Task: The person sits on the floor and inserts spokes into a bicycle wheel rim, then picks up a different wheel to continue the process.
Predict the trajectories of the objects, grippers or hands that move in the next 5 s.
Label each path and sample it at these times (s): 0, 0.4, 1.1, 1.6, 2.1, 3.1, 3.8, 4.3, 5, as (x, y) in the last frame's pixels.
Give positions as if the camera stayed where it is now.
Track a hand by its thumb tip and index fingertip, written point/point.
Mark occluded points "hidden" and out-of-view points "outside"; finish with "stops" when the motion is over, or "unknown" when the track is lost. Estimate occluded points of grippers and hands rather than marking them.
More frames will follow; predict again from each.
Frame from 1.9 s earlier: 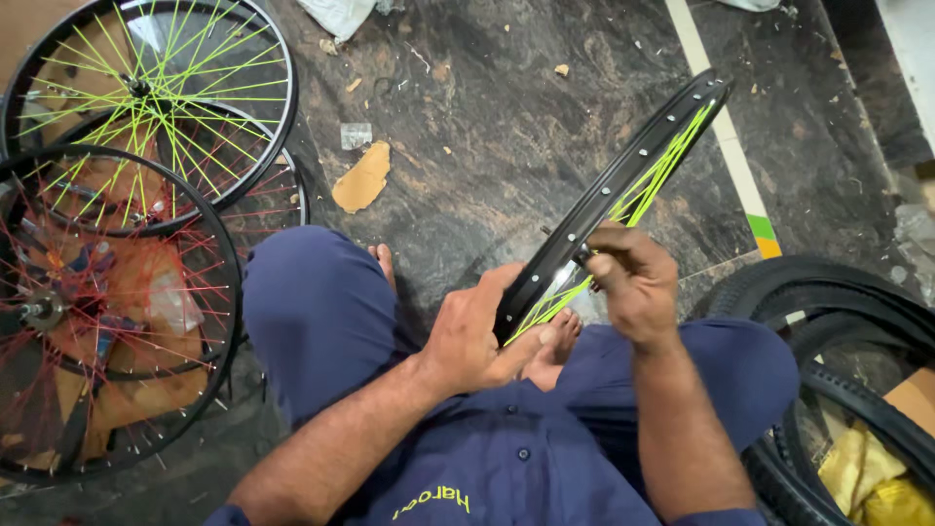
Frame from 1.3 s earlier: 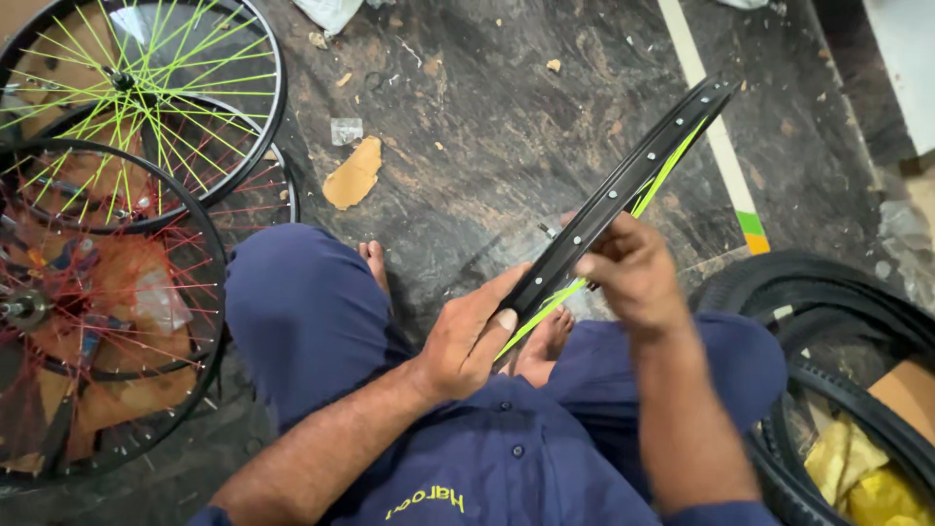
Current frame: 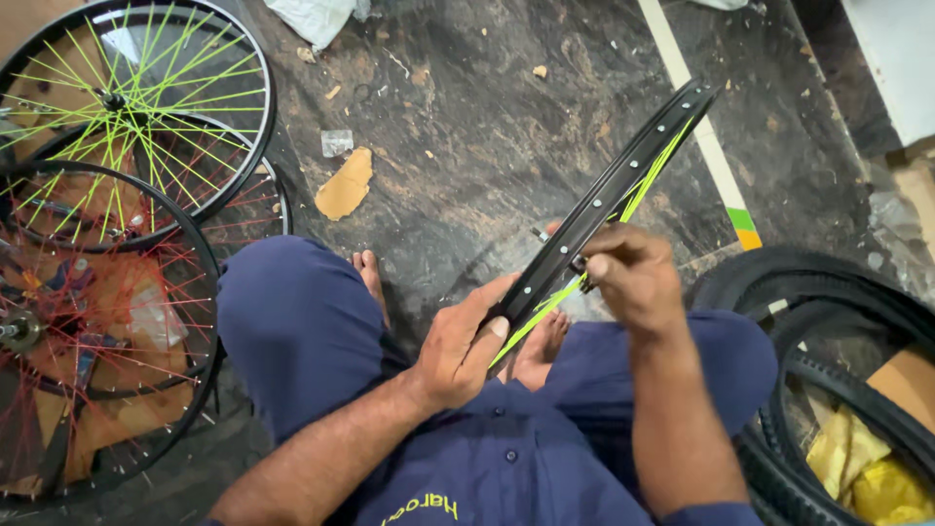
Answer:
black bicycle wheel with neon green spokes: (590, 229) (607, 230) (598, 235) (589, 236) (597, 234) (592, 231) (600, 234) (606, 235) (615, 230)
small metal spoke wrench: (580, 263) (587, 265) (567, 265) (556, 260) (575, 252) (568, 280) (574, 271) (577, 280) (572, 278)
left hand: (499, 322)/(512, 278) (503, 322)/(518, 278) (495, 321)/(511, 279) (554, 282)/(552, 247) (516, 339)/(506, 314) (538, 327)/(508, 296) (539, 332)/(511, 302) stops
right hand: (590, 263)/(582, 248) (558, 258)/(587, 243) (561, 274)/(543, 245) (563, 244)/(554, 237) (593, 234)/(582, 232) (568, 280)/(556, 248) (535, 274)/(535, 247) (565, 300)/(582, 274) (537, 257)/(555, 226)

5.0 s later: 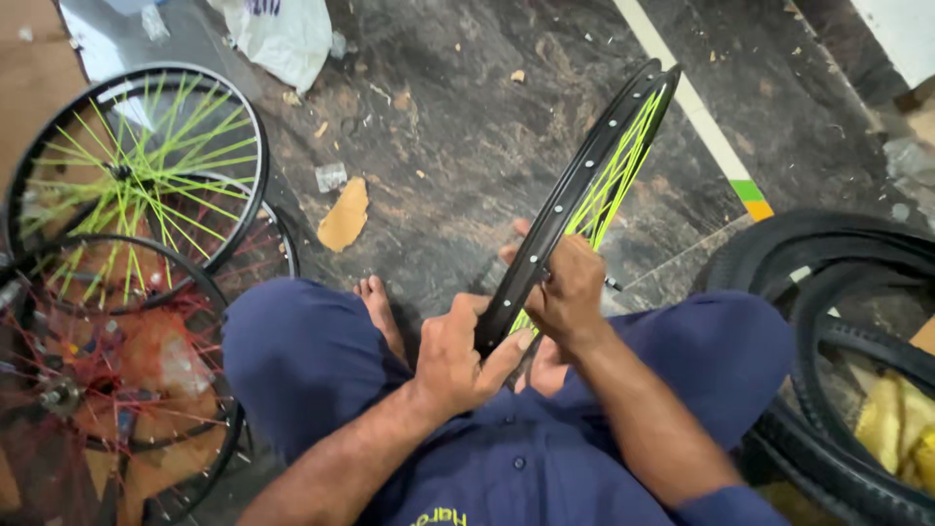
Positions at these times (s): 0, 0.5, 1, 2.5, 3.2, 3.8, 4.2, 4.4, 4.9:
black bicycle wheel with neon green spokes: (574, 222) (557, 218) (567, 218) (554, 244) (543, 225) (567, 233) (554, 223) stops
small metal spoke wrench: (546, 275) (544, 269) (556, 266) (539, 280) (559, 222) (565, 272) (554, 261) (544, 261) (557, 254)
left hand: (524, 335)/(494, 308) (518, 324)/(485, 303) (525, 330)/(490, 308) (510, 319)/(496, 290) (511, 320)/(475, 277) (533, 332)/(501, 290) (523, 318)/(487, 296) (517, 316)/(485, 298) (517, 316)/(485, 264)
right hand: (510, 260)/(521, 227) (511, 246)/(543, 254) (547, 281)/(533, 241) (533, 292)/(540, 277) (571, 222)/(573, 206) (542, 260)/(550, 239) (529, 245)/(563, 249) (543, 267)/(553, 246) (534, 252)/(546, 228)

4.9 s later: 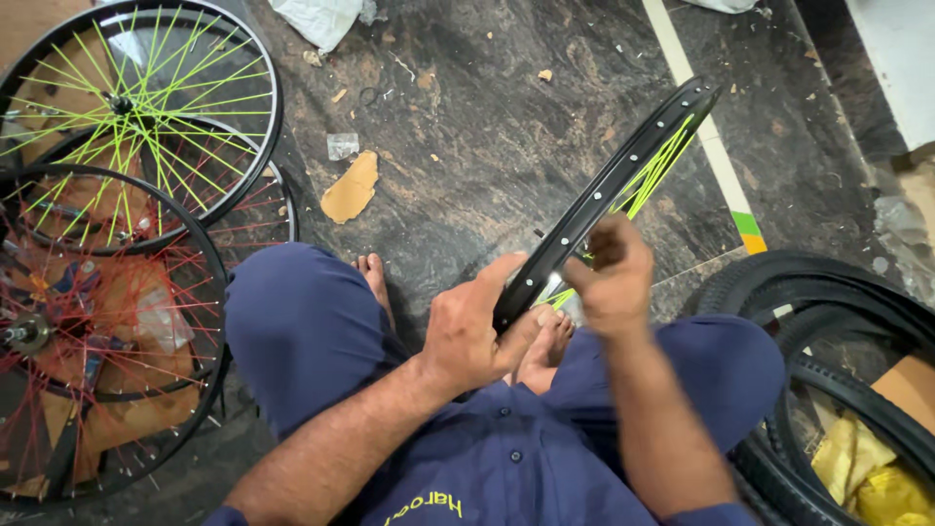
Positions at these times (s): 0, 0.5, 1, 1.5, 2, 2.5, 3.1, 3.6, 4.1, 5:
black bicycle wheel with neon green spokes: (595, 228) (611, 234) (610, 245) (600, 245) (598, 237) (600, 246) (609, 242) (600, 233) (596, 234) (597, 224)
small metal spoke wrench: (583, 257) (579, 259) (565, 267) (559, 267) (587, 248) (562, 274) (572, 292) (574, 277) (571, 283) hidden
left hand: (544, 314)/(520, 256) (545, 322)/(523, 264) (554, 301)/(552, 252) (529, 321)/(531, 279) (508, 349)/(498, 323) (547, 327)/(518, 267) (548, 334)/(515, 303) (546, 331)/(517, 292) (544, 329)/(514, 293) (542, 327)/(512, 286)
right hand: (559, 251)/(576, 229) (556, 267)/(583, 238) (546, 276)/(556, 239) (567, 274)/(564, 262) (586, 259)/(597, 244) (545, 264)/(571, 266) (573, 301)/(553, 266) (543, 282)/(568, 254) (535, 263)/(571, 263) (521, 265)/(538, 245)

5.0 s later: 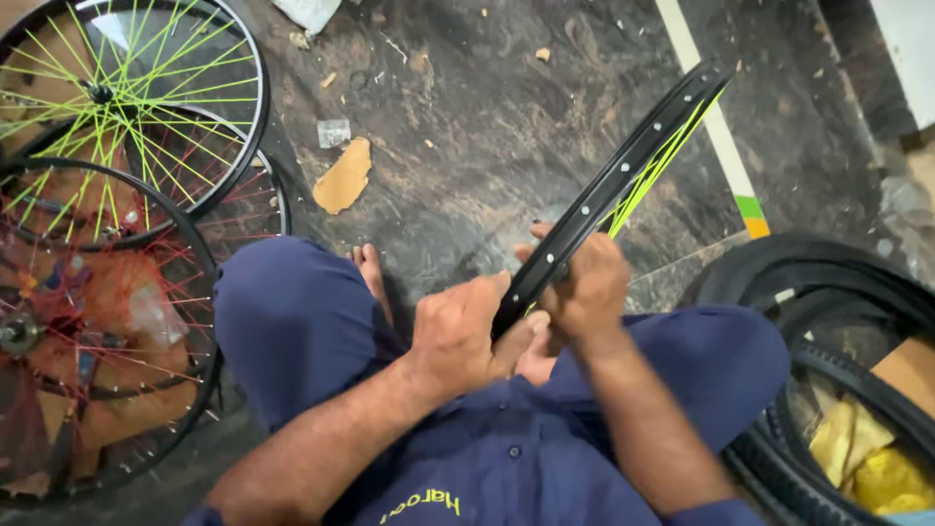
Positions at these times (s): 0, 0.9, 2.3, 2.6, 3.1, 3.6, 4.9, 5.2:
black bicycle wheel with neon green spokes: (602, 216) (583, 229) (593, 237) (589, 233) (590, 223) (594, 225) (593, 231) (588, 232)
small metal spoke wrench: hidden (570, 274) (557, 263) (553, 261) (553, 269) (558, 274) (574, 268) (566, 267)
left hand: (543, 322)/(512, 279) (538, 323)/(503, 296) (539, 318)/(512, 268) (538, 318)/(534, 258) (536, 318)/(524, 280) (538, 314)/(523, 280) (520, 340)/(499, 261) (534, 330)/(510, 261)
right hand: (523, 258)/(540, 237) (576, 280)/(558, 241) (551, 276)/(559, 253) (557, 261)/(557, 252) (557, 244)/(537, 235) (534, 260)/(566, 258) (583, 268)/(596, 259) (536, 278)/(534, 247)

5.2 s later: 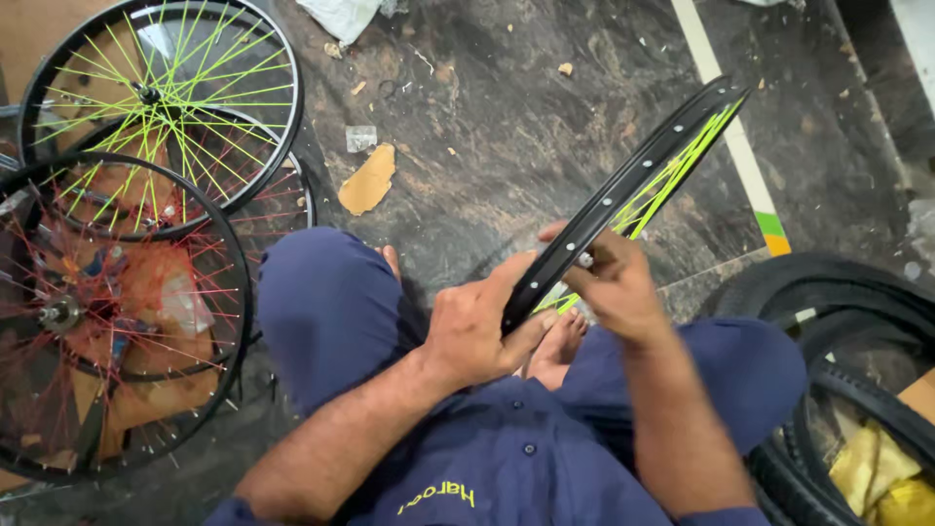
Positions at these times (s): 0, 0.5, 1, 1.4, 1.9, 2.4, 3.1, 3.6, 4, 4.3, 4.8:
black bicycle wheel with neon green spokes: (611, 222) (609, 214) (615, 217) (616, 219) (618, 221) (613, 222) (625, 225) (636, 227) (644, 218) (639, 220) (628, 219)
small metal spoke wrench: (586, 260) (586, 259) (592, 262) (592, 261) (590, 262) (579, 264) (602, 256) (606, 260) (614, 256) (601, 263) (600, 262)
left hand: (554, 317)/(532, 248) (549, 314)/(525, 248) (553, 320)/(532, 254) (551, 319)/(525, 256) (549, 319)/(525, 255) (562, 302)/(570, 237) (547, 335)/(533, 284) (565, 314)/(551, 256) (568, 312)/(549, 252) (560, 320)/(543, 259) (557, 314)/(539, 261)
right hand: (556, 270)/(555, 240) (574, 267)/(598, 231) (562, 236)/(587, 227) (561, 258)/(583, 232) (569, 253)/(593, 233) (577, 268)/(586, 257) (629, 220)/(601, 210) (607, 274)/(617, 253) (585, 250)/(616, 239) (568, 246)/(580, 220) (566, 233)/(597, 247)

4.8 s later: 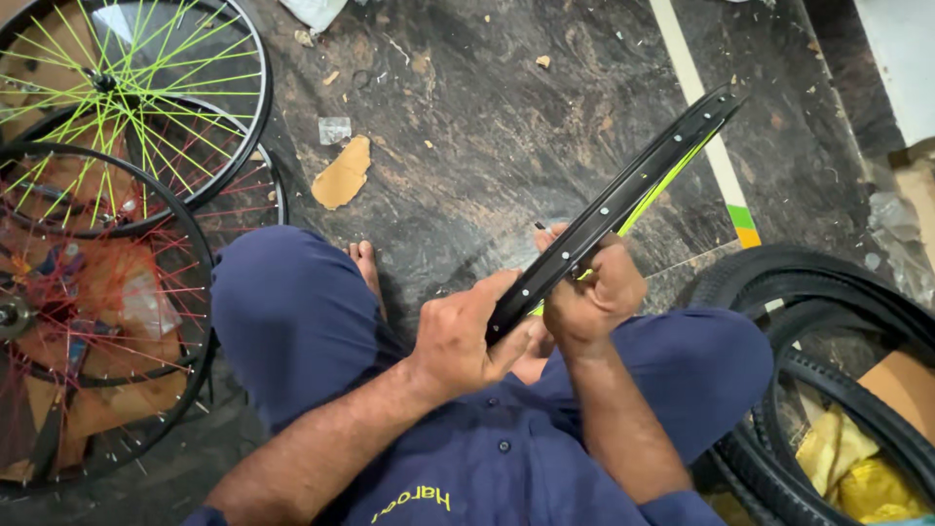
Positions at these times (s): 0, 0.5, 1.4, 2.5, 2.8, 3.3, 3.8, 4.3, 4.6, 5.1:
black bicycle wheel with neon green spokes: (602, 229) (587, 215) (592, 245) (592, 250) (582, 252) (602, 238) (620, 240) (617, 236) (617, 231) (610, 227)
small metal spoke wrench: (576, 272) (560, 261) (549, 266) (615, 243) (609, 227) (570, 257) (581, 275) (582, 273) (585, 272) (589, 265)
left hand: (535, 327)/(515, 273) (521, 320)/(495, 265) (516, 329)/(496, 285) (555, 296)/(539, 198) (553, 294)/(528, 209) (546, 324)/(531, 248) (559, 338)/(529, 239) (555, 332)/(522, 234) (556, 329)/(529, 243) (559, 328)/(512, 307)
right hand: (541, 243)/(572, 256) (564, 268)/(543, 235) (530, 286)/(534, 251) (624, 258)/(629, 247) (605, 241)/(621, 236) (580, 237)/(554, 224) (553, 273)/(570, 245) (564, 291)/(554, 256) (552, 243)/(591, 265) (574, 278)/(595, 249)

